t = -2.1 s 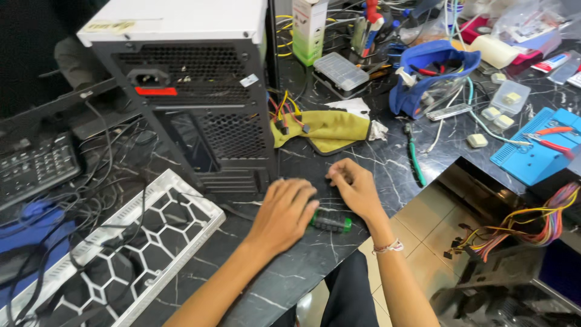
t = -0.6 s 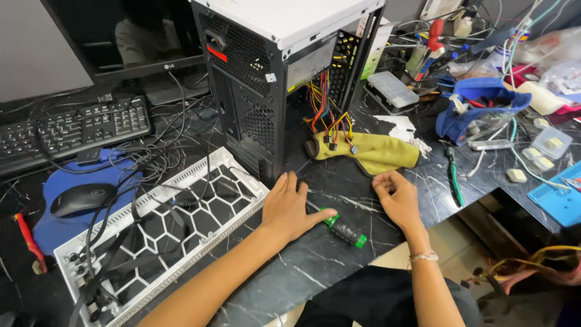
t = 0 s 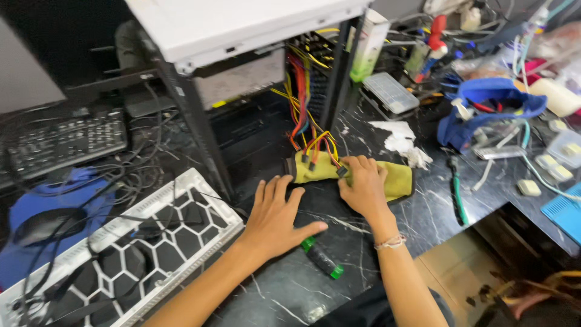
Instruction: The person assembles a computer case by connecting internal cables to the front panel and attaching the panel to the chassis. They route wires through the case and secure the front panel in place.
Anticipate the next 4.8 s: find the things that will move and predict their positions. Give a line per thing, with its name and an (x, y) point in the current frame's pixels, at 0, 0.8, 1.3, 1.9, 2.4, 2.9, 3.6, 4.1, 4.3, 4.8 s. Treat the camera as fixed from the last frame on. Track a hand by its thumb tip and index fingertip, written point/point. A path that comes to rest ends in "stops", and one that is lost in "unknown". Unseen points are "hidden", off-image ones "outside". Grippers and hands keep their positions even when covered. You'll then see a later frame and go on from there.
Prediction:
black computer case with white top: (254, 86) (261, 81) (263, 74) (269, 79) (256, 87) stops
yellow cleaning cloth: (354, 175) (404, 187) stops
multicolored power supply cable bundle: (307, 123) (296, 116) (293, 100) (293, 100) (293, 100) (293, 100) (293, 100) (293, 100) (292, 102) (290, 130)
left hand: (325, 230)/(302, 195) (295, 192)/(294, 184) (274, 200)/(280, 179) (283, 198)/(282, 192) (292, 189)/(284, 175) (294, 191)/(282, 171) (296, 192)/(285, 171) (296, 190)/(285, 174) (295, 190)/(285, 180) (295, 188)/(278, 160)
right hand: (344, 187)/(344, 170) (320, 170)/(317, 169) (287, 159)/(283, 156) (290, 155)/(284, 146) (284, 156)/(284, 153) (279, 163)/(278, 163) (288, 150)/(284, 141) (277, 145)/(287, 116) (276, 141)/(273, 123) (290, 155)/(310, 146)

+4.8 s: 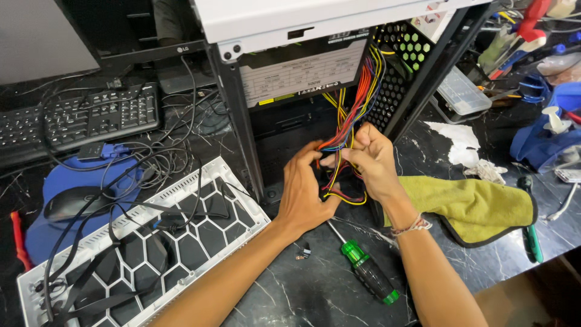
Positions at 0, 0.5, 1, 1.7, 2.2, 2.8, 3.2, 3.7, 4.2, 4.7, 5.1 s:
multicolored power supply cable bundle: (349, 132) (349, 139) (346, 138) (342, 136) (342, 135) (342, 135) (341, 135) (341, 136) (342, 136) (335, 142) (305, 182)
left hand: (337, 195)/(323, 162) (328, 185)/(319, 169) (341, 186)/(333, 168) (336, 190)/(329, 170) (336, 190)/(329, 168) (337, 190)/(330, 170) (336, 190)/(330, 172) (336, 190)/(330, 172) (339, 191)/(330, 170) (325, 225)/(327, 213) (213, 321)/(208, 322)
right hand: (337, 157)/(363, 149) (360, 181)/(339, 159) (350, 179)/(334, 162) (345, 180)/(331, 157) (344, 180)/(330, 156) (343, 181)/(328, 157) (344, 181)/(328, 158) (343, 180)/(328, 157) (367, 140)/(331, 157) (337, 185)/(360, 139) (216, 306)/(202, 291)

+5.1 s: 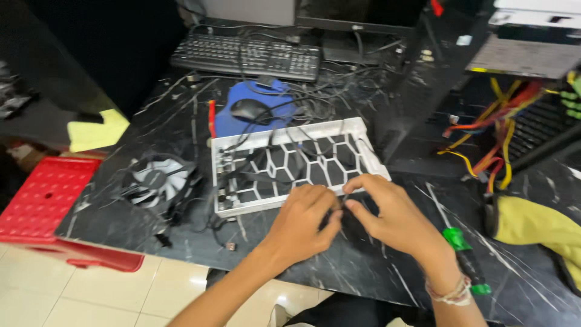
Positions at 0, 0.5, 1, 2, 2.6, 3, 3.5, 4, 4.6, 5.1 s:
white front panel with honeycomb glass: (295, 166) (295, 166) (302, 186) (302, 182) (302, 187) (285, 197) (262, 176) (288, 129) (508, 201) outside
black front panel cables: (263, 163) (263, 163) (251, 183) (195, 155) (236, 181) stops
left hand: (341, 219)/(335, 219) (259, 214)/(248, 198) (244, 200)/(235, 176) (197, 165)/(211, 166) (220, 212)/(202, 180) (174, 212)/(177, 190) (123, 222)/(130, 163) (273, 220)/(245, 152) (412, 249)/(423, 195) outside
right hand: (350, 209)/(343, 195) (304, 221)/(304, 205) (294, 239)/(303, 226) (298, 228)/(306, 227) (286, 235)/(288, 235) (284, 240)/(283, 232) (262, 211)/(286, 185) (351, 162)/(371, 147) outside outside

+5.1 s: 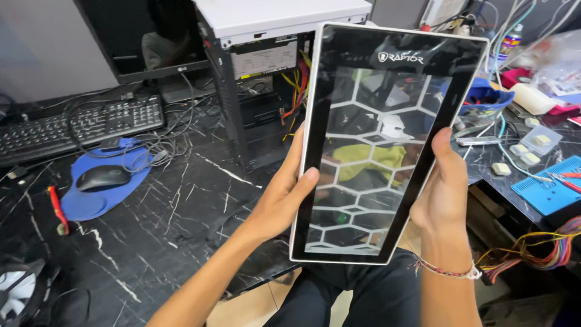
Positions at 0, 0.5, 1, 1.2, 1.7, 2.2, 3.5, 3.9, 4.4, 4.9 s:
black computer case with white top: (268, 77) (268, 77) (268, 77) (279, 66) (270, 68) (227, 62) (172, 77) (211, 95) stops
white front panel with honeycomb glass: (377, 150) (410, 140) (420, 132) (414, 128) (427, 138) (396, 148) (264, 144) (254, 151) (277, 158) (254, 156)
left hand: (318, 170)/(308, 122) (368, 158)/(361, 118) (325, 96)/(328, 113) (345, 90)/(332, 71) (329, 89)/(335, 91) (277, 94)/(266, 110) (174, 132)/(176, 111) (185, 164)/(174, 131) (202, 130)/(200, 123) (203, 144)/(216, 137)
right hand: (448, 128)/(416, 154) (482, 139)/(420, 141) (494, 137)/(449, 130) (483, 132)/(443, 117) (487, 141)/(447, 117) (447, 146)/(404, 129) (319, 120)/(300, 119) (296, 121)/(265, 118) (328, 117)/(284, 131) (329, 129)/(293, 149)

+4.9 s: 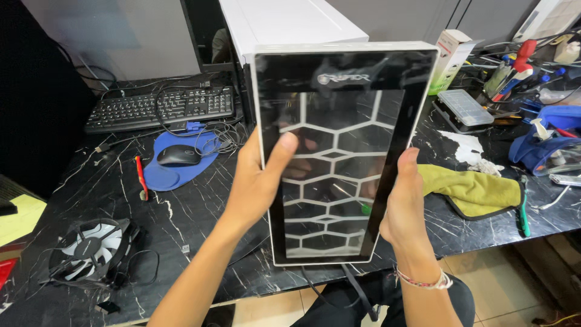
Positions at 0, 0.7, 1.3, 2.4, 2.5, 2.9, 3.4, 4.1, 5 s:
white front panel with honeycomb glass: (334, 159) (256, 188) (249, 199) (225, 193) (223, 199) (227, 201) (244, 231) (259, 239) (265, 244)
black front panel cables: (354, 286) (354, 286) (291, 156) (281, 182) (279, 187) (265, 191) (258, 236) (280, 261) (309, 218)
left hand: (294, 141)/(301, 135) (190, 153)/(246, 138) (199, 134)/(229, 112) (210, 160)/(208, 132) (214, 166)/(207, 137) (165, 175)/(142, 146) (174, 306)/(173, 280) (259, 288)/(262, 284) (275, 285)/(272, 275)
right hand: (419, 143)/(370, 157) (314, 190)/(327, 165) (289, 182)/(285, 190) (317, 268)/(318, 236) (309, 268)/(338, 245) (310, 257)/(325, 247) (300, 276)/(309, 266) (307, 282)/(313, 270) (327, 220)/(332, 216)

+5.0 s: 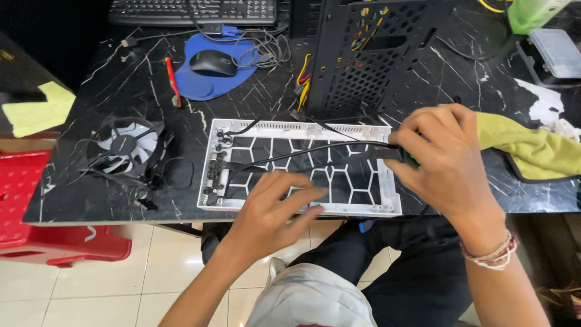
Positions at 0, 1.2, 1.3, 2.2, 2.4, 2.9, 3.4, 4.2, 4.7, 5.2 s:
black front panel cables: (363, 148) (425, 164) (420, 166) (470, 141) (441, 146) (430, 137) (467, 92) (458, 75) outside outside
left hand: (323, 209)/(324, 199) (401, 199)/(399, 198) (399, 192)/(393, 188) (386, 148)/(383, 163) (377, 152)/(382, 149) (493, 168)/(470, 117) (496, 96)/(490, 106) (454, 72)/(452, 92) (418, 34)/(400, 38) (400, 5)/(378, 21)
right hand: (386, 153)/(397, 148) (479, 139)/(437, 135) (472, 133)/(440, 140) (463, 138)/(456, 166) (433, 159)/(441, 178) (380, 181)/(378, 202) (545, 153)/(480, 126) (489, 114)/(460, 98) outside/(454, 1) outside

